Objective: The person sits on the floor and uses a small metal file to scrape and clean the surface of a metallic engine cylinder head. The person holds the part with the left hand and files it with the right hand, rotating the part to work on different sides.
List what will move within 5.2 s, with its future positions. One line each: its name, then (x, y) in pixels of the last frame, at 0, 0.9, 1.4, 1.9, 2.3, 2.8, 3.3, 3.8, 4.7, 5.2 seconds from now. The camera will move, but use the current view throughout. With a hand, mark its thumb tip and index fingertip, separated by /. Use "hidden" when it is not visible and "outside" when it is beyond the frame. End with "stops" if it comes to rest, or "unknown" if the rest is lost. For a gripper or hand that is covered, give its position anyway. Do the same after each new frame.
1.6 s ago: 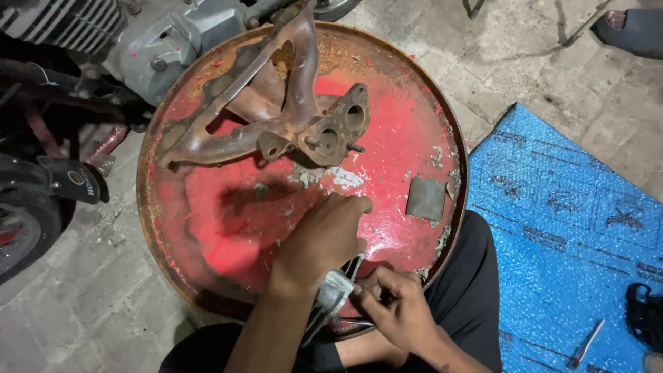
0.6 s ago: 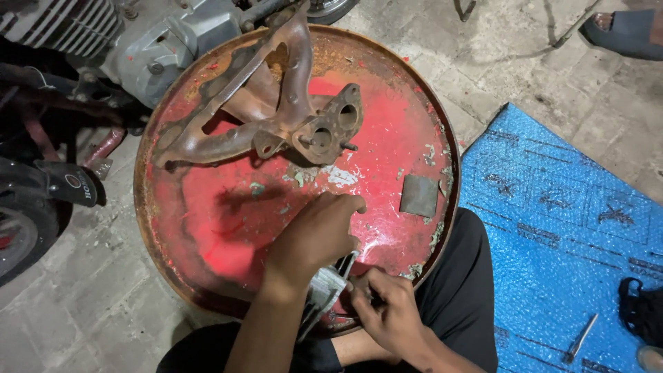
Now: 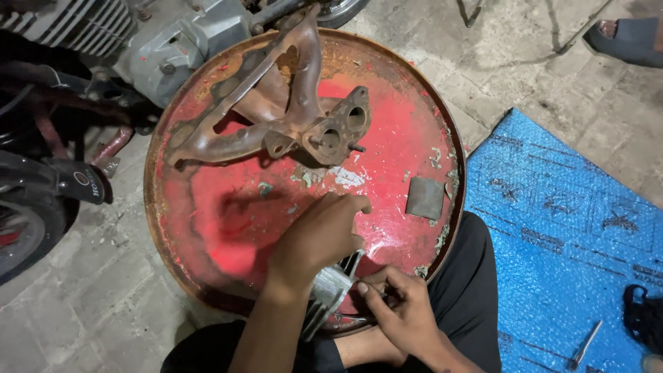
grey finned engine cylinder: (330, 288) (313, 294) (323, 282) (323, 277) stops
small flat metal file: (358, 281) (349, 278) (352, 263) (350, 263) (353, 266) stops
left hand: (351, 240)/(363, 209) (344, 256)/(353, 234) (346, 238)/(355, 217) stops
right hand: (364, 290)/(365, 294) (357, 289)/(355, 291) (353, 270)/(361, 277) (355, 272)/(357, 270) (359, 274)/(363, 280) (356, 277)/(358, 275) (356, 279)/(361, 281) (361, 281)/(359, 277) (356, 285)/(359, 283) (354, 277)/(361, 284)

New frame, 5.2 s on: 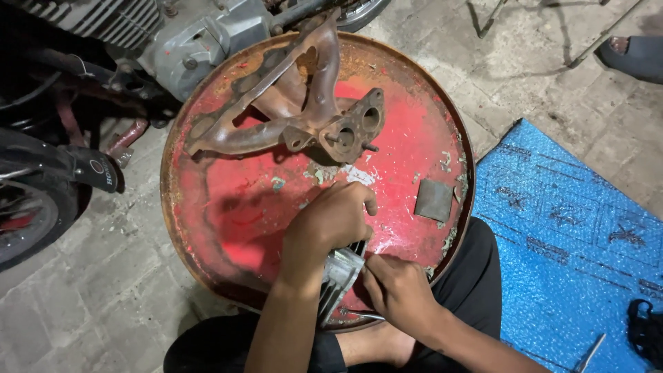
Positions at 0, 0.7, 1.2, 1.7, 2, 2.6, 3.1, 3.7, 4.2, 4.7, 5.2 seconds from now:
grey finned engine cylinder: (340, 273) (340, 274) (339, 275) (339, 274) (338, 267) (322, 285) (334, 282) (364, 277) (346, 263) (334, 231) (322, 217)
small flat metal file: (365, 263) (366, 264) (365, 264) (364, 264) (375, 262) hidden hidden (409, 256) (409, 230) (388, 195) (368, 188)
left hand: (359, 232)/(367, 213) (361, 236)/(369, 214) (359, 236)/(368, 213) (359, 234)/(368, 214) (367, 217)/(363, 201) (335, 225)/(348, 236) (290, 213)/(319, 200) (353, 248)/(343, 216) (328, 247)/(314, 215) (313, 219)/(315, 199) (290, 209)/(291, 194)
right hand: (366, 271)/(373, 278) (369, 273)/(369, 279) (370, 274)/(370, 282) (369, 275)/(370, 282) (384, 272)/(381, 289) (327, 317)/(346, 266) (364, 273)/(373, 269) (403, 261)/(407, 272) (390, 237)/(393, 249) (370, 194)/(375, 212) (363, 191)/(358, 191)

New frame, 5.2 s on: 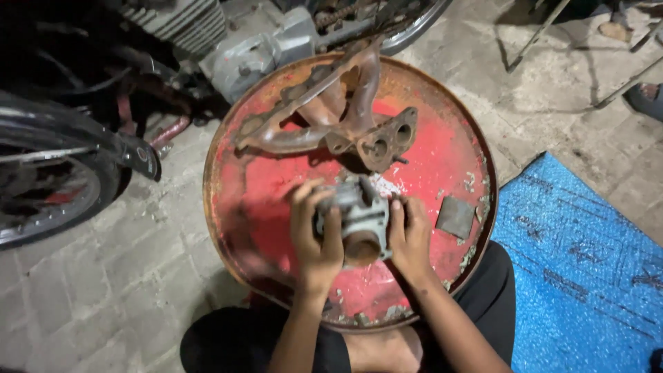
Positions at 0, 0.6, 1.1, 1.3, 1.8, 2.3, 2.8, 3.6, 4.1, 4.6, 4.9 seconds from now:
grey finned engine cylinder: (357, 221) (362, 238) (355, 253) (359, 260) (374, 257) (372, 260) (371, 258) (372, 247) (361, 236) (367, 236) (373, 234)
left hand: (335, 206)/(336, 194) (350, 218)/(343, 211) (351, 235)/(339, 238) (360, 251)/(345, 255) (376, 244)/(365, 246) (365, 247)/(356, 249) (363, 245)/(355, 245) (358, 239)/(350, 242) (350, 225)/(346, 224) (361, 231)/(351, 229) (344, 257)/(361, 225)
right hand: (396, 202)/(390, 202) (368, 343)/(363, 315) (368, 336)/(373, 320) (367, 307)/(372, 300) (369, 303)/(373, 297) (384, 309)/(386, 304) (381, 323)/(384, 313) (440, 227)/(449, 224) (398, 217)/(394, 208) (403, 229)/(403, 214) (409, 234)/(404, 211)

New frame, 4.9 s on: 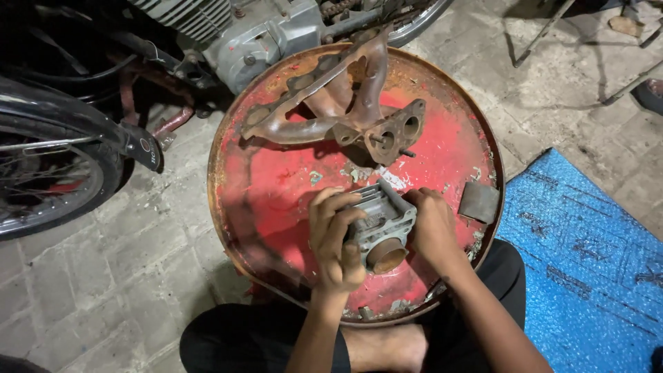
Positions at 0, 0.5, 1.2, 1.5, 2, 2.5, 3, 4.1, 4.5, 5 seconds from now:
grey finned engine cylinder: (381, 224) (384, 227) (382, 230) (381, 230) (381, 231) (381, 227) (390, 223) (402, 218) stops
small flat metal file: hidden hidden hidden (414, 204) (418, 252) (391, 242) (401, 243) (409, 240) (408, 244) (405, 237)
left hand: (352, 248)/(369, 216) (363, 248)/(372, 219) (361, 249)/(371, 223) (362, 254)/(369, 225) (361, 240)/(372, 225) (356, 242)/(370, 226) (373, 235)/(380, 231) (394, 218)/(396, 216) stops
right hand: (412, 226)/(407, 203) (408, 214)/(411, 208) (406, 202)/(415, 202) (425, 213)/(426, 205) (434, 261)/(419, 259) (398, 259)/(395, 243) (401, 254)/(403, 256) (410, 249)/(415, 257) (412, 256)/(417, 262) (410, 249)/(412, 254)

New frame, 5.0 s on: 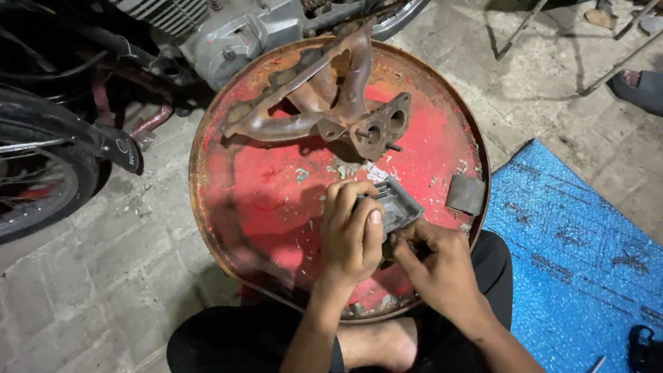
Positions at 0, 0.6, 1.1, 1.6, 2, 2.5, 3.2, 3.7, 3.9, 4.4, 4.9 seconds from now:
left hand: (380, 212)/(381, 213) (378, 205)/(382, 209) (376, 202)/(378, 208) (375, 206)/(380, 211) (379, 207)/(382, 212) (378, 209)/(381, 213) (374, 211)/(378, 215) (372, 198)/(378, 198) (376, 198)/(381, 196) (372, 197)/(378, 195) (364, 194)/(372, 195)
right hand: (398, 247)/(401, 252) (405, 246)/(410, 251) (399, 244)/(400, 248) (408, 247)/(408, 251) (398, 241)/(401, 250) (407, 244)/(404, 246) (405, 242)/(406, 251) (412, 257)/(412, 246) (406, 257)/(398, 245) (413, 245)/(412, 239) (413, 247)/(405, 236)

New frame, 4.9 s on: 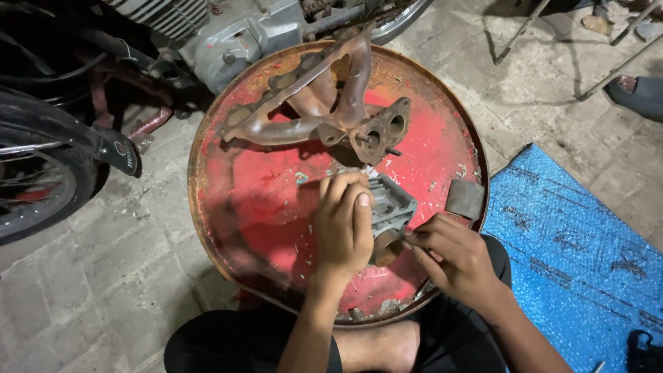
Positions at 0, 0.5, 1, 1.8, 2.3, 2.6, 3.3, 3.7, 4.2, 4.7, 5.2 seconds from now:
grey finned engine cylinder: (384, 213) (381, 213) (379, 212) (372, 211) (364, 216) (360, 215) (375, 211) (379, 211) (380, 212) (365, 218) (369, 230)
small flat metal file: (402, 236) (407, 231) (407, 233) (392, 231) (384, 237) (391, 245) (385, 232) (381, 231) (386, 232) (403, 211) (397, 266)
left hand: (366, 198)/(373, 199) (356, 192)/(366, 209) (353, 192)/(364, 210) (356, 188)/(355, 203) (357, 200)/(344, 209) (349, 208)/(339, 206) (383, 195)/(367, 203) (369, 189)/(369, 207) (371, 191)/(369, 208) (335, 191)/(346, 210) (362, 224)/(349, 224)
right hand: (413, 251)/(406, 240) (419, 233)/(415, 236) (418, 233)/(420, 242) (401, 235)/(402, 236) (390, 242)/(399, 251) (402, 253)/(401, 248) (394, 238)/(404, 242) (391, 239)/(400, 244) (396, 242)/(413, 244) (416, 215)/(413, 216) (407, 281)/(405, 271)

